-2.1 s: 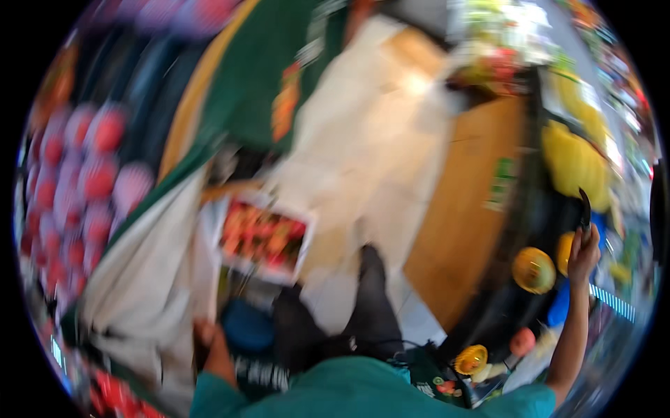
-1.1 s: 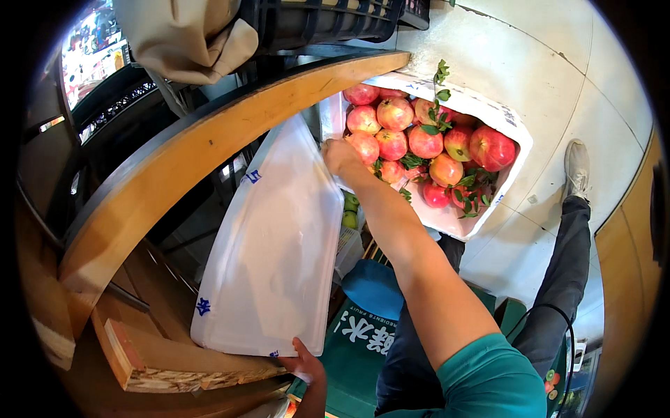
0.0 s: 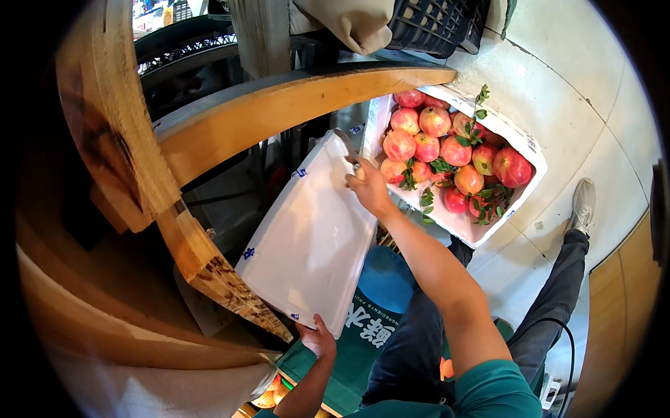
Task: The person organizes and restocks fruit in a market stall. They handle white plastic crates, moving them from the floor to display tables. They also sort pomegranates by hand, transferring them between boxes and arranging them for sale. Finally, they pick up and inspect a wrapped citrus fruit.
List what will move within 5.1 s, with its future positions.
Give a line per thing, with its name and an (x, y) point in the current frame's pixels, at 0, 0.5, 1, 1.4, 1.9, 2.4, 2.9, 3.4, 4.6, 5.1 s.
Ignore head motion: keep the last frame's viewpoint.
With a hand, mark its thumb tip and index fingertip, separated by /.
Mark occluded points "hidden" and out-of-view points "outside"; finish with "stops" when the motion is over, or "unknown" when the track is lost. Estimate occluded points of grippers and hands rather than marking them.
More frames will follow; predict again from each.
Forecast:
curved fruit knife with wooden handle: (351, 157) (332, 161) (397, 200) (464, 239) (489, 266) (547, 255) hidden hidden hidden hidden
white foam box lid: (312, 235) (308, 236) (303, 238) (290, 217) (299, 233) (327, 234) stops
left hand: (316, 315)/(302, 315) (317, 315)/(303, 315) (310, 308)/(297, 309) (305, 285)/(298, 290) (296, 272)/(286, 286) (406, 290)/(402, 279) outside (405, 413)/(409, 408) unknown
right hand: (347, 176)/(347, 163) (318, 182)/(322, 188) (364, 228)/(361, 229) (443, 261)/(447, 264) (473, 282)/(476, 286) (524, 267)/(521, 275) unknown

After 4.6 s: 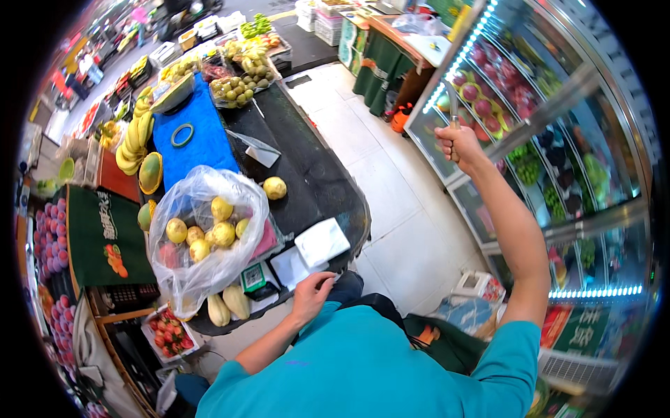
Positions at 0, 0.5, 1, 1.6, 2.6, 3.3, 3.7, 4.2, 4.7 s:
curved fruit knife with wooden handle: (453, 115) (349, 58) (302, 78) (287, 67) (284, 50) (290, 44) (276, 79) (320, 145) (188, 323)
left hand: (331, 281)/(333, 276) (343, 154)/(339, 148) (335, 159)/(327, 143) (337, 159)/(329, 144) (335, 155)/(327, 140) (335, 153)/(327, 139) (335, 155)/(327, 141) (420, 203)/(414, 196) (291, 340)/(283, 331)
right hand: (436, 130)/(445, 136) (346, 76)/(350, 77) (298, 91)/(302, 91) (287, 80)/(294, 78) (291, 64)/(289, 66) (282, 43)/(279, 52) (281, 99)/(283, 106) (328, 154)/(329, 165) (205, 301)/(209, 300)

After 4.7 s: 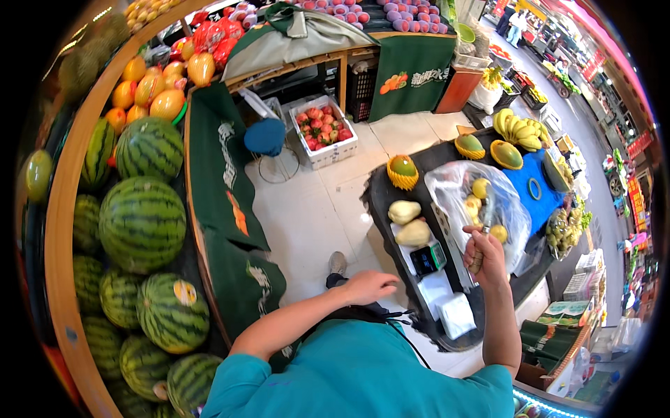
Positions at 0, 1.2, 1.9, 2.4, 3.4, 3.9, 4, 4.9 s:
curved fruit knife with wooden handle: (486, 225) (501, 145) (486, 136) stops
white foam box lid: (256, 104) (256, 104) (256, 104) (256, 104) (256, 104) (267, 90) (272, 90) hidden
left hand: (392, 289)/(395, 279) (275, 124)/(275, 126) (268, 165)/(268, 165) (269, 152)/(267, 154) (272, 114)/(264, 110) (249, 100)/(250, 103) (250, 102)/(252, 104) (247, 63)/(249, 61)
right hand: (476, 232)/(466, 230) (495, 151)/(497, 156) (363, 116)/(366, 119) (353, 150)/(356, 155) (343, 149)/(339, 155) stops

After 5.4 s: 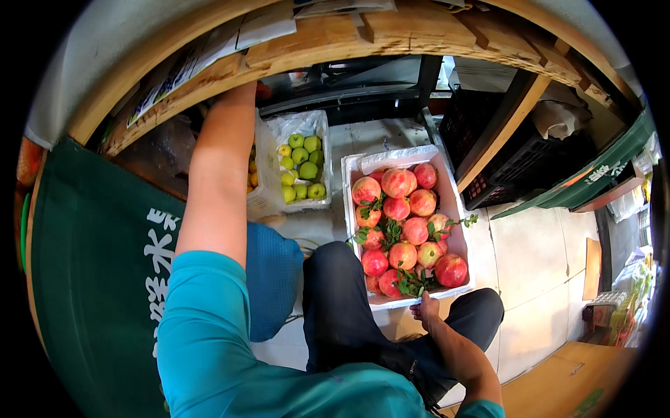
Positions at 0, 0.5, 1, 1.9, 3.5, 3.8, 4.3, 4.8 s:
white foam box lid: hidden (304, 83) (289, 87) (289, 87) hidden hidden hidden hidden
white perforated plastic crate: (262, 167) (262, 167) (262, 167) (192, 179) hidden hidden hidden hidden
batch of yellow-green tangerines: (252, 169) (252, 169) (252, 169) (217, 176) hidden hidden hidden hidden
left hand: (255, 42)/(258, 40) (312, 86)/(313, 85) (336, 216)/(330, 205) (352, 232)/(354, 218) (605, 361)/(600, 307) unknown
right hand: (425, 289)/(416, 300) (427, 290)/(416, 303) (407, 293)/(405, 309) (261, 178)/(275, 178) unknown

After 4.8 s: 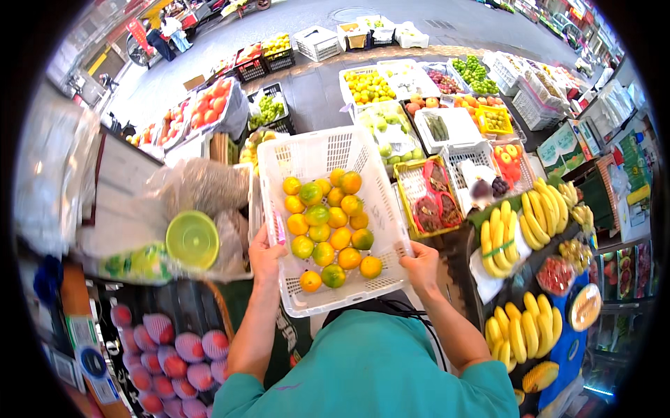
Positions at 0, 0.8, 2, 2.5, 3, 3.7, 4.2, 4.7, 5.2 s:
white perforated plastic crate: (333, 217) (331, 49) (346, 57) (346, 53) (344, 57) (348, 53) (347, 50) (358, 31) (371, 15)
batch of yellow-green tangerines: (330, 228) (324, 48) (358, 52) (359, 48) (367, 52) (371, 45) (371, 45) (371, 45) hidden
pink plastic ribbon: (278, 232) (305, 50) (339, 51) hidden hidden (337, 44) (335, 40) (344, 26) (352, 19)
left hand: (284, 249)/(279, 214) (311, 53)/(314, 50) (347, 55)/(348, 57) (347, 53)/(346, 56) (343, 56)/(342, 57) (350, 52)/(349, 52) (347, 48)/(346, 49) (345, 29)/(349, 27) (350, 26)/(354, 25)
right hand: (401, 257)/(396, 243) (355, 77)/(358, 76) (358, 80)/(359, 85) (359, 75)/(359, 79) (358, 78)/(357, 81) (363, 69)/(364, 73) (363, 65)/(365, 69) (365, 59)/(369, 64) (384, 41)/(389, 46)

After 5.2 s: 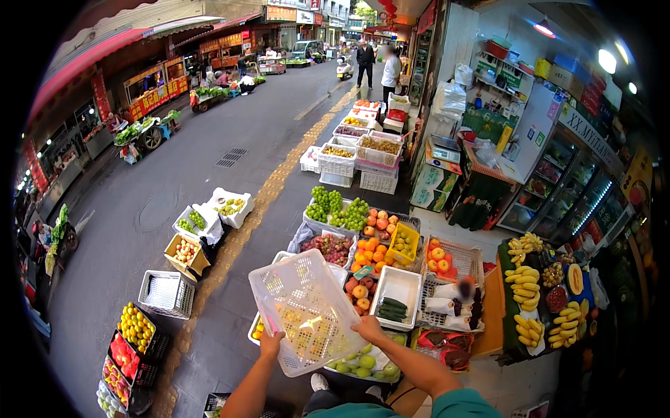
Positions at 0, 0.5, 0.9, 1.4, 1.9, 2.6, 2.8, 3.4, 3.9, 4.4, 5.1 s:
white perforated plastic crate: (306, 311) (334, 312) (308, 317) (207, 306) (185, 293) (249, 277) (251, 278) (244, 275) (243, 275) (299, 299) (405, 312)
pink plastic ribbon: (266, 319) (293, 340) (261, 346) (179, 333) (145, 311) (207, 264) (181, 281) (170, 281) (198, 335) (243, 375) (335, 396)
left hand: (283, 336)/(274, 323) (307, 353)/(303, 343) (276, 359)/(274, 352) (195, 346)/(195, 341) (165, 348)/(160, 335) (169, 290)/(158, 269) (171, 275)/(168, 260) (156, 282)/(158, 281) (194, 323)/(206, 322) (240, 348)/(249, 353) (348, 367)/(348, 368)
right hand: (351, 328)/(354, 325) (399, 342)/(398, 334) (378, 352)/(379, 343) (264, 340)/(267, 330) (248, 311)/(248, 303) (299, 308)/(298, 301) (304, 310)/(301, 304) (299, 311)/(296, 305) (300, 307)/(302, 307) (349, 345)/(352, 344) (438, 361)/(438, 359)

